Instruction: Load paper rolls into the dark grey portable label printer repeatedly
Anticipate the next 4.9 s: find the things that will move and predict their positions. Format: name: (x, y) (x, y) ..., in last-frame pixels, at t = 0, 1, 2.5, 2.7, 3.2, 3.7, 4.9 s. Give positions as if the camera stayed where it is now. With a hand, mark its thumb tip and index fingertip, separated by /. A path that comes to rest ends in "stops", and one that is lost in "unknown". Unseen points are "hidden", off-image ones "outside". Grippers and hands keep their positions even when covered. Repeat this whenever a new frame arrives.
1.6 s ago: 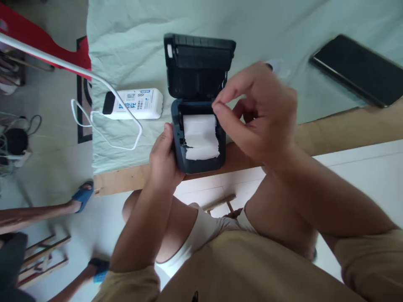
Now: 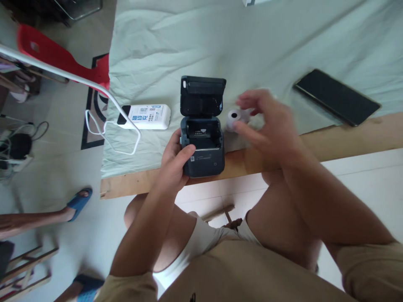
white paper roll with wide black core: hidden (257, 104) (267, 89) (262, 95) (267, 90) (233, 179) (202, 125)
right hand: (236, 122)/(237, 100) (248, 111)/(246, 98) (262, 104)/(273, 72) (256, 107)/(266, 78) (264, 105)/(278, 73) (241, 181)/(249, 181) (215, 133)/(205, 132)

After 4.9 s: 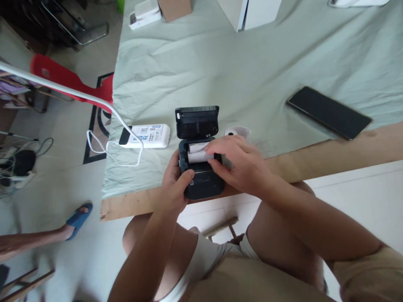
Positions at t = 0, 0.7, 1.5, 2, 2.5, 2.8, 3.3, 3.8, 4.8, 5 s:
white paper roll with wide black core: (200, 152) (202, 164) (207, 168) hidden hidden hidden hidden hidden (200, 162) (201, 163)
left hand: (194, 166)/(186, 149) (197, 165)/(192, 151) (205, 178)/(192, 147) (188, 170)/(194, 157) (177, 159)/(192, 154) (172, 148)/(190, 152) (174, 152)/(187, 160) (174, 150)/(188, 152) (187, 164)/(191, 151) (186, 164)/(192, 150)
right hand: (214, 156)/(204, 157) (217, 162)/(204, 165) (231, 144)/(231, 109) (212, 169)/(238, 169) (210, 160)/(231, 162) (215, 164)/(234, 161) (213, 173)/(232, 166) (216, 155)/(229, 151) (209, 159)/(202, 154) (209, 162)/(200, 153)

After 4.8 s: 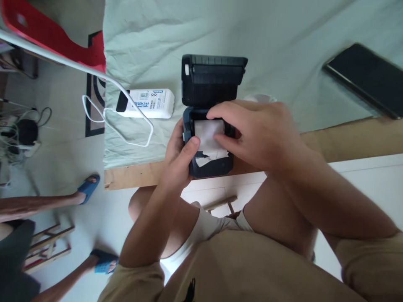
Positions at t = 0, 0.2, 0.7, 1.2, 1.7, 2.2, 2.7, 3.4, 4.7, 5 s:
dark grey portable label printer: (209, 140) (210, 140) (212, 142) (209, 137) (209, 137) (210, 137) (208, 138) (212, 138) (207, 133) (203, 132)
white paper roll with narrow core: (253, 99) (253, 99) (253, 99) (253, 99) (253, 99) (260, 99) (213, 132) (214, 139) hidden hidden
white paper roll with wide black core: (209, 133) (210, 135) (227, 127) (322, 68) (297, 81) stops
left hand: (195, 132)/(199, 120) (194, 131)/(200, 119) (196, 143)/(193, 115) (198, 142)/(190, 114) (200, 139)/(189, 114) (200, 143)/(189, 112) (197, 140)/(191, 113) (212, 159)/(188, 113) (182, 132)/(201, 123) (168, 121)/(194, 123)
right hand: (220, 130)/(212, 124) (219, 135)/(208, 123) (245, 132)/(219, 112) (289, 92)/(299, 72) (249, 118)/(246, 89) (253, 118)/(253, 92) (223, 127)/(216, 136) (247, 116)/(249, 60) (222, 135)/(227, 103) (217, 141)/(222, 106)

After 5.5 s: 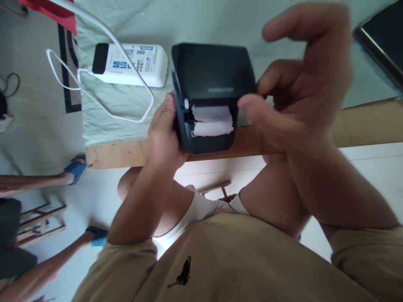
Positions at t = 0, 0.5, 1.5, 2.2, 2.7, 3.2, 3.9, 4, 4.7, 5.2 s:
dark grey portable label printer: (207, 102) (201, 99) (200, 99) (200, 98) (198, 100) (200, 102) (205, 109) (206, 110) (209, 112) (210, 112)
white paper roll with narrow core: (211, 116) (211, 116) (292, 60) (269, 80) stops
white paper roll with wide black core: (329, 36) (329, 36) (329, 36) (329, 36) (327, 43) (250, 74) (207, 111) (207, 112) hidden hidden
left hand: (167, 91)/(183, 100) (182, 92)/(194, 93) (190, 94)/(189, 94) (188, 100)/(186, 92) (192, 103)/(186, 91) (192, 103)/(189, 95) (196, 119)/(190, 81) (208, 125)/(187, 79) (208, 131)/(188, 80) (205, 114)/(198, 93)
right hand: (233, 99)/(251, 40) (223, 87)/(218, 72) (248, 81)/(260, 49) (304, 60)/(321, 15) (295, 74)/(309, 11) (234, 110)/(239, 55) (209, 128)/(212, 128) (210, 140)/(215, 129) (241, 108)/(269, 126) (219, 116)/(254, 127)

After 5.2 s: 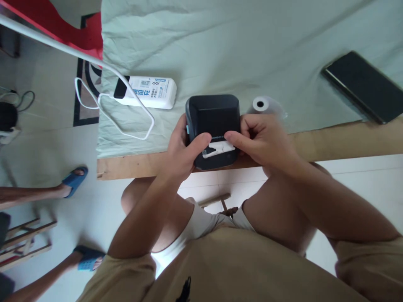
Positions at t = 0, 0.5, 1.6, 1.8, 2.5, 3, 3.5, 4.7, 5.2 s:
dark grey portable label printer: (213, 132) (212, 131) (216, 126) (216, 127) (212, 122) (211, 119) (212, 119) (211, 123) (211, 123)
white paper roll with wide black core: hidden hidden hidden hidden hidden hidden (215, 119) (307, 56) (285, 71)
left hand: (210, 134)/(203, 116) (212, 125)/(203, 119) (217, 127)/(209, 113) (216, 126)/(209, 110) (188, 109)/(207, 112) (192, 116)/(198, 115) (207, 113)/(205, 107) (204, 115)/(203, 114) (205, 116)/(201, 114)
right hand: (220, 135)/(249, 144) (222, 132)/(248, 140) (233, 143)/(251, 134) (221, 140)/(256, 139) (224, 126)/(223, 107) (212, 125)/(207, 95) (241, 71)/(243, 74) (302, 58)/(289, 56) (283, 83)/(290, 49)

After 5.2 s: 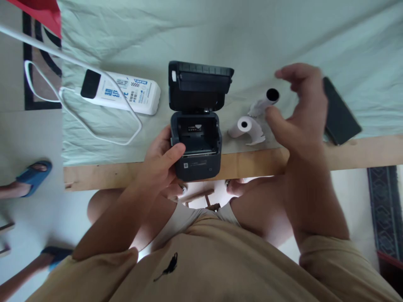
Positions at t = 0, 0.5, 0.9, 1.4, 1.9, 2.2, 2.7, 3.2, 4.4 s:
dark grey portable label printer: (196, 143) (196, 142) (195, 143) (194, 143) (193, 143) (196, 145) (194, 151) stops
white paper roll with narrow core: (241, 128) (244, 127) (210, 132) (199, 131) (193, 141) (198, 146) hidden hidden hidden
left hand: (190, 140)/(187, 129) (191, 139)/(187, 127) (190, 140)/(187, 128) (190, 140)/(185, 127) (197, 159)/(178, 121) (199, 167)/(174, 114) unknown
right hand: (266, 107)/(275, 78) (241, 128)/(233, 117) (213, 139)/(211, 134) (207, 130)/(202, 138) (197, 175)/(198, 159) (213, 135)/(227, 87) (201, 152)/(198, 118) (334, 90)/(341, 73) unknown

